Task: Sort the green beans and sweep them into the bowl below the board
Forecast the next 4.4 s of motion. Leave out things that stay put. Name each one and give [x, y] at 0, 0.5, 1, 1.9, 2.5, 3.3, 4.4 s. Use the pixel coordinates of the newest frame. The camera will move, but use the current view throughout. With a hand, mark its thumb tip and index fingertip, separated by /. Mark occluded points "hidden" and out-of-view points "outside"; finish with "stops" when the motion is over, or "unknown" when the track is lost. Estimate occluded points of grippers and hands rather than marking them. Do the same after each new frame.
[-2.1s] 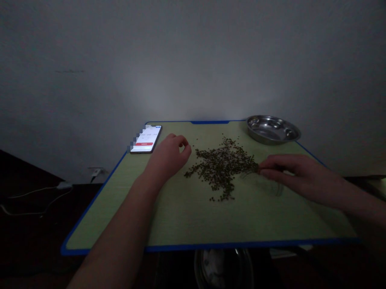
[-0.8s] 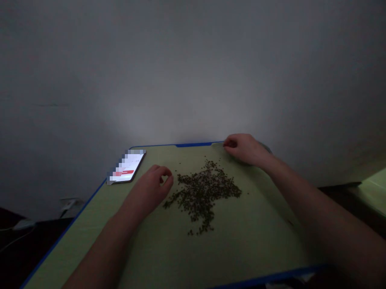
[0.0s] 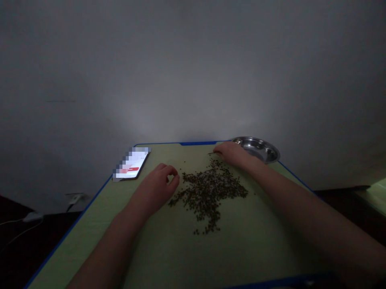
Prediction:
clear plastic protractor: [216, 156] [226, 167] [240, 184] [250, 214] [261, 207] [283, 233] [264, 239]
left hand: [178, 176]/[177, 179] [179, 177]/[177, 180] [180, 177]/[179, 180] [182, 179]/[180, 182] [183, 180]/[180, 183] stops
right hand: [216, 154]/[215, 154] [232, 164]/[228, 168] [249, 181]/[245, 187] [249, 198]/[245, 203] [252, 197]/[247, 201] [274, 221]/[271, 224] [252, 220]/[249, 226]

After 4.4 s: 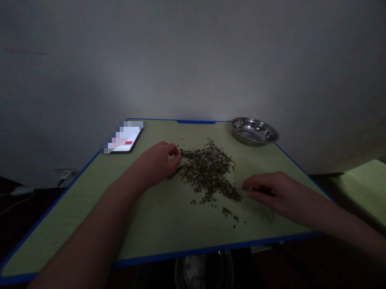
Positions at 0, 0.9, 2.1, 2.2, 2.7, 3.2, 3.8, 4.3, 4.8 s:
clear plastic protractor: [256, 207] [258, 220] [256, 203] [253, 203] [240, 204] [233, 196] [229, 196] [228, 197] [225, 207]
right hand: [246, 191]/[242, 197] [254, 209]/[250, 217] [248, 191]/[241, 193] [248, 193]/[239, 193] [238, 194]/[231, 197] [229, 189]/[224, 191] [228, 188]/[224, 192] [224, 189]/[219, 193] [221, 196]/[217, 201]

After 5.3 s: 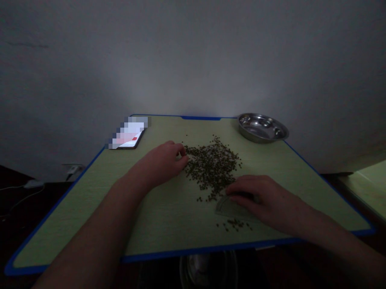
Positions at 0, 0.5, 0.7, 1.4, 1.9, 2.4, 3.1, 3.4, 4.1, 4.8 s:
clear plastic protractor: [234, 208] [242, 221] [234, 221] [223, 231] [223, 235] [220, 236] [259, 172] [259, 168] [258, 167] [256, 169]
steel bowl with sorted beans: [209, 271] [209, 271] [209, 271] [209, 271] [209, 271] [209, 271] [209, 271] [214, 275] [221, 283] [220, 283]
left hand: [188, 158]/[184, 159] [187, 157]/[184, 160] [187, 157]/[184, 159] [187, 158]/[185, 160] [187, 158]/[185, 160] [188, 157]/[186, 160] [193, 195]/[195, 203] [189, 278]/[195, 268] [200, 276]/[202, 265] [195, 267]/[196, 260]
right hand: [231, 197]/[226, 199] [234, 203]/[230, 206] [226, 205]/[221, 206] [214, 222]/[212, 224] [213, 224]/[211, 228] [214, 229]/[211, 231] [266, 162]/[265, 161] [269, 161]/[266, 160] [265, 159]/[263, 158] [262, 161]/[259, 161]

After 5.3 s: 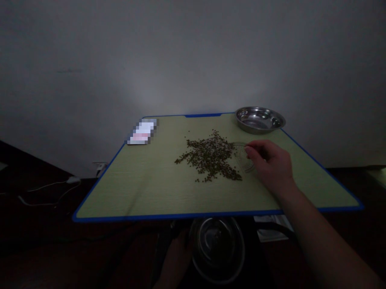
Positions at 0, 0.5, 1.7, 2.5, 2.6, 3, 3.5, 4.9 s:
clear plastic protractor: [242, 157] [243, 152] [221, 176] [215, 144] [215, 142] [215, 130] [217, 146] [212, 151]
steel bowl with sorted beans: [217, 250] [196, 222] stops
pile of green beans and grains: [209, 156] [209, 156] [203, 155] [205, 149] [205, 148] [207, 145] [204, 146] [203, 149]
left hand: [193, 234]/[196, 232] [173, 209]/[177, 226] [167, 130]/[168, 136] [171, 134]/[172, 139] [172, 134]/[172, 140] [173, 134]/[173, 140] [173, 134]/[173, 140] [176, 137]/[176, 143]
right hand: [247, 149]/[246, 150] [250, 145]/[249, 146] [216, 168]/[213, 171] [209, 138]/[208, 140] [209, 136]/[208, 138] [214, 125]/[213, 127] [211, 139]/[209, 142] [207, 144]/[203, 147]

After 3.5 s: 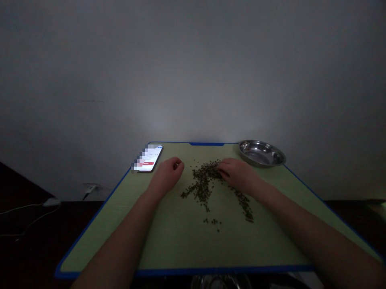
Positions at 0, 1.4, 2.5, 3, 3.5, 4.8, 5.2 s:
clear plastic protractor: [226, 178] [221, 184] [223, 200] [228, 207] [233, 214] [229, 220] [222, 225]
left hand: [183, 164]/[182, 170] [186, 167]/[185, 173] [188, 169]/[187, 174] [188, 170]/[188, 175] stops
right hand: [220, 171]/[217, 173] [216, 176]/[212, 179] [222, 190]/[220, 193] [226, 197]/[225, 202] [230, 201]/[222, 198] [231, 206]/[223, 204] [226, 211]/[218, 207]

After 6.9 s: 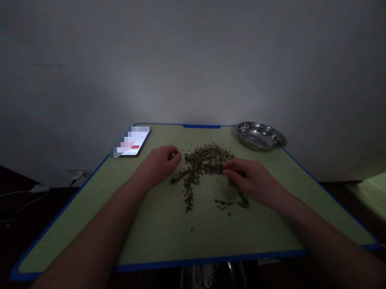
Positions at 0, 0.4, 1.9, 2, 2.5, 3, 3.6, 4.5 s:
clear plastic protractor: [229, 185] [238, 182] [240, 184] [242, 183] [249, 189] [252, 187] [252, 183] [252, 181]
right hand: [226, 172]/[222, 174] [231, 168]/[227, 169] [235, 171]/[229, 172] [237, 170]/[231, 171] [242, 174]/[237, 174] [250, 174]/[244, 173] [254, 175]/[249, 173] [258, 174]/[252, 171]

